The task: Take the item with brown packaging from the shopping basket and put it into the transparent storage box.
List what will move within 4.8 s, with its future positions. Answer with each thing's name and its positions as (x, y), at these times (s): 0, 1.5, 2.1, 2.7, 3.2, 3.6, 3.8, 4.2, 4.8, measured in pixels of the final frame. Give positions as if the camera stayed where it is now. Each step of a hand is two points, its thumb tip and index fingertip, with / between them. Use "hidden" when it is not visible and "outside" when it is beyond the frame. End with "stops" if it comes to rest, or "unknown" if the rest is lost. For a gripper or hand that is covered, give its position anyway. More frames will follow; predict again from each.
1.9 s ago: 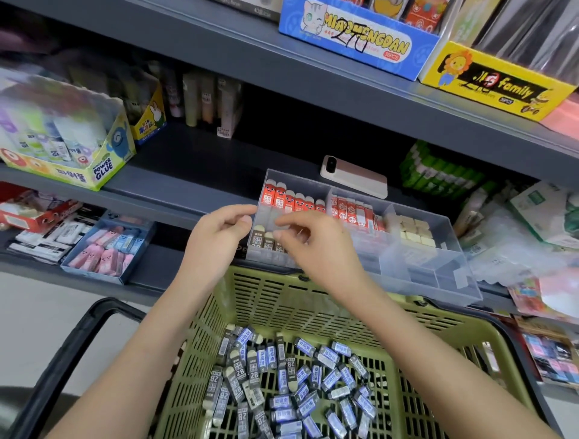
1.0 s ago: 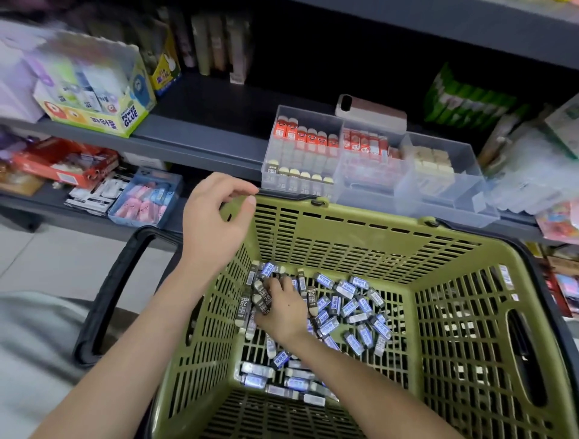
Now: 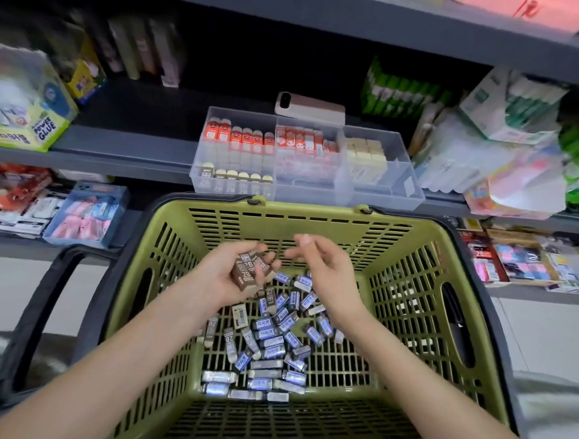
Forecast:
bunch of brown-sleeved erasers: (251, 270) (264, 267) (253, 269) (245, 277) (205, 261) (205, 258) (198, 242) (166, 156) (163, 159)
brown-sleeved 2B eraser: hidden hidden hidden (225, 345) (226, 344) (232, 336) (237, 311) (267, 195) (224, 156)
left hand: (262, 246)/(272, 252) (299, 259)/(287, 267) (278, 255)/(271, 254) (279, 283)/(251, 280) (235, 264)/(233, 243) (231, 250)/(228, 232) (233, 234)/(226, 214) (178, 121)/(170, 129) (173, 129)/(166, 131)
right hand: (297, 239)/(289, 241) (265, 280)/(261, 284) (245, 327)/(266, 336) (267, 285)/(261, 286) (217, 343)/(225, 318) (230, 336)/(233, 324) (241, 294)/(246, 296) (276, 201)/(263, 201) (235, 161)/(241, 164)

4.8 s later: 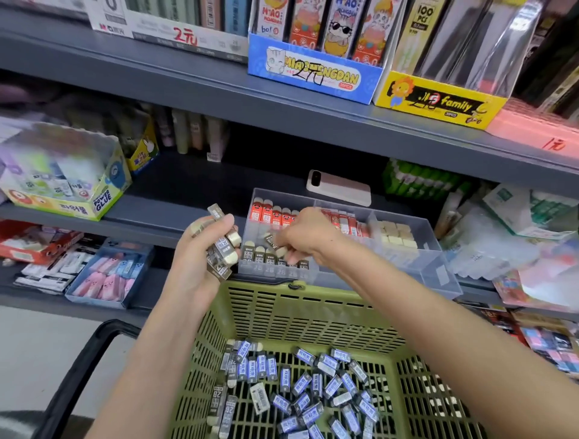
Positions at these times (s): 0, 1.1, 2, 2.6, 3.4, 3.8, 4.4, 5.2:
bunch of brown-sleeved erasers: (220, 247) (220, 253) (218, 250) (217, 251) (219, 248) (218, 248) (225, 251) (232, 255)
brown-sleeved 2B eraser: hidden (229, 220) (271, 255) stops
brown-sleeved 2B eraser: hidden hidden hidden (256, 213) (283, 255) stops
brown-sleeved 2B eraser: hidden hidden hidden hidden hidden (229, 237) (309, 226) (305, 244)
left hand: (233, 220)/(223, 218) (239, 226)/(232, 221) (206, 207)/(220, 216) (211, 207)/(222, 218) (220, 221)/(219, 219) (221, 219)/(225, 215) (245, 228)/(239, 226) (245, 231)/(246, 228)
right hand: (277, 242)/(281, 243) (242, 231)/(238, 226) (279, 249)/(274, 244) (265, 213)/(266, 207) (282, 239)/(280, 249) (231, 242)/(238, 256) (320, 236)/(307, 230) (300, 231)/(302, 231)

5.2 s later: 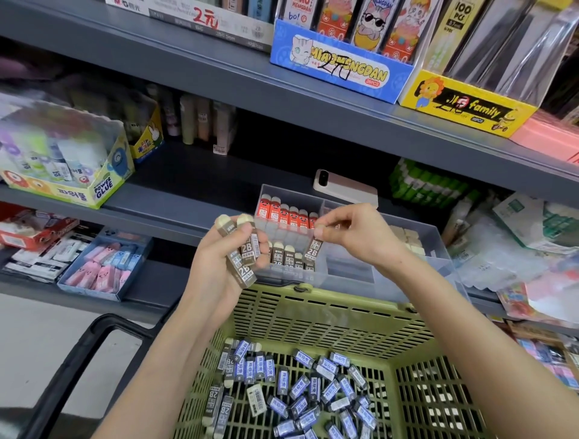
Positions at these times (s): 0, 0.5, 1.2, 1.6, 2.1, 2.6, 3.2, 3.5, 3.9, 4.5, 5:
brown-sleeved 2B eraser: (315, 245) (301, 257) (300, 258) (300, 259) (300, 259) (300, 259) (300, 259) (300, 259) (300, 259) hidden hidden
brown-sleeved 2B eraser: (251, 237) (243, 228) (272, 254) (315, 238) (309, 255) (311, 255) (311, 262) (311, 262) (311, 262) hidden hidden
brown-sleeved 2B eraser: hidden hidden hidden hidden hidden (236, 242) (236, 244) (238, 241) (254, 228) (262, 240) (255, 247)
brown-sleeved 2B eraser: hidden hidden hidden hidden hidden (229, 260) (230, 261) (231, 261) (226, 260) (207, 246) (228, 245)
left hand: (255, 229)/(255, 225) (242, 216)/(250, 220) (270, 226)/(272, 239) (234, 209)/(255, 232) (227, 206)/(249, 227) (218, 210)/(250, 225) (221, 211)/(251, 227) (214, 208)/(261, 222) (210, 202)/(255, 214) (196, 222)/(201, 212) (210, 208)/(233, 202)
right hand: (309, 232)/(312, 231) (292, 245)/(295, 238) (270, 232)/(262, 231) (316, 224)/(305, 216) (306, 238)/(299, 229) (306, 232)/(303, 231) (313, 242)/(302, 239) (291, 228)/(285, 222) (261, 215)/(261, 212) (266, 218)/(267, 218) (251, 223)/(251, 241)

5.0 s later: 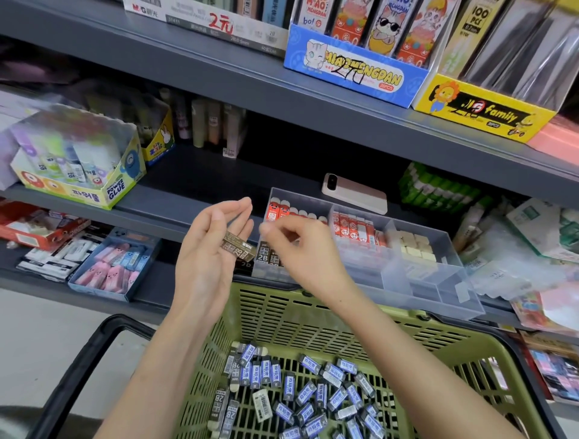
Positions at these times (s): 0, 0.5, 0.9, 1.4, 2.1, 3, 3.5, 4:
brown-sleeved 2B eraser: (238, 247) (288, 245) (276, 250) stops
bunch of brown-sleeved erasers: hidden hidden hidden hidden hidden (244, 391) (247, 406) (290, 347)
left hand: (221, 210)/(244, 205) (254, 231)/(257, 218) (259, 248)/(264, 224) (250, 272)/(251, 245) (226, 322)/(230, 291) (232, 324)/(232, 295) (225, 321)/(229, 298) (281, 380)/(261, 331)
right hand: (261, 225)/(260, 244) (286, 247)/(291, 255) (275, 253)/(284, 260) (265, 370)/(265, 357) (297, 407)/(301, 372) (229, 412)/(245, 372) (242, 421)/(236, 395) (287, 348)/(290, 344)

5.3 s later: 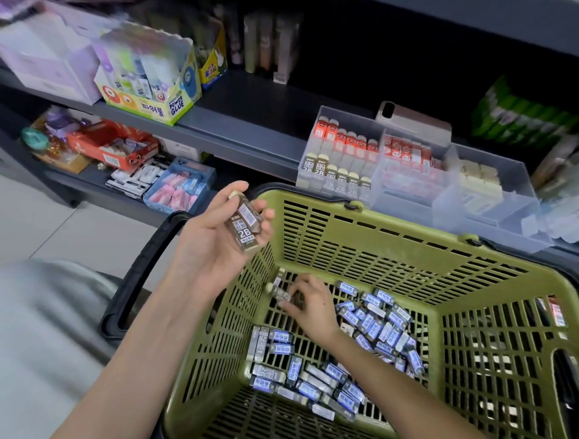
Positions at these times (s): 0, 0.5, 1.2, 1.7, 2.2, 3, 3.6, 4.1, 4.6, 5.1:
bunch of brown-sleeved erasers: (244, 224) (250, 226) (297, 263) (264, 257) (257, 260) (312, 270) (314, 203) (270, 159) (274, 173) (289, 182)
brown-sleeved 2B eraser: hidden hidden hidden hidden hidden (371, 259) (341, 216) (375, 148) (333, 171) (333, 170)
brown-sleeved 2B eraser: hidden hidden hidden hidden hidden (359, 247) (339, 166) (292, 117) (299, 134) (318, 141)
left hand: (247, 202)/(253, 186) (253, 202)/(261, 188) (335, 268)/(320, 249) (298, 240)/(298, 234) (286, 242)/(293, 227) (359, 271)/(363, 235) (323, 156)/(318, 166) (272, 110)/(271, 118) (280, 124)/(279, 133) (312, 139)/(314, 147)
right hand: (278, 301)/(287, 295) (268, 279)/(277, 294) (295, 288)/(294, 282) (257, 338)/(266, 315) (243, 344)/(250, 329) (380, 238)/(367, 237) (347, 210)/(340, 205) (370, 140)/(374, 144) (335, 168)/(336, 172) (302, 159)/(300, 144)

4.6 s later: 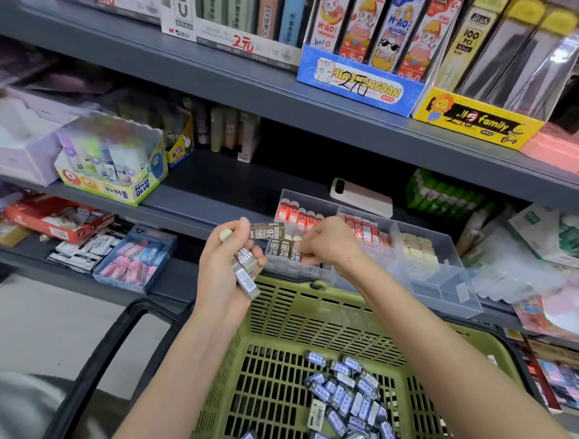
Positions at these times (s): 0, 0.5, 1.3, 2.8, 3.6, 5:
bunch of brown-sleeved erasers: (244, 266) (258, 273) (247, 269) (239, 264) (252, 263) (268, 255)
brown-sleeved 2B eraser: (267, 232) (284, 236) (307, 252) (311, 256) stops
left hand: (249, 221)/(249, 230) (279, 235)/(280, 240) (254, 224)/(259, 231) (235, 223)/(236, 231) (240, 218)/(260, 225) (265, 227)/(287, 233)
right hand: (299, 246)/(300, 249) (270, 250)/(267, 235) (309, 247)/(303, 245) (320, 248)/(321, 240) (301, 232)/(299, 218) (329, 246)/(336, 247)

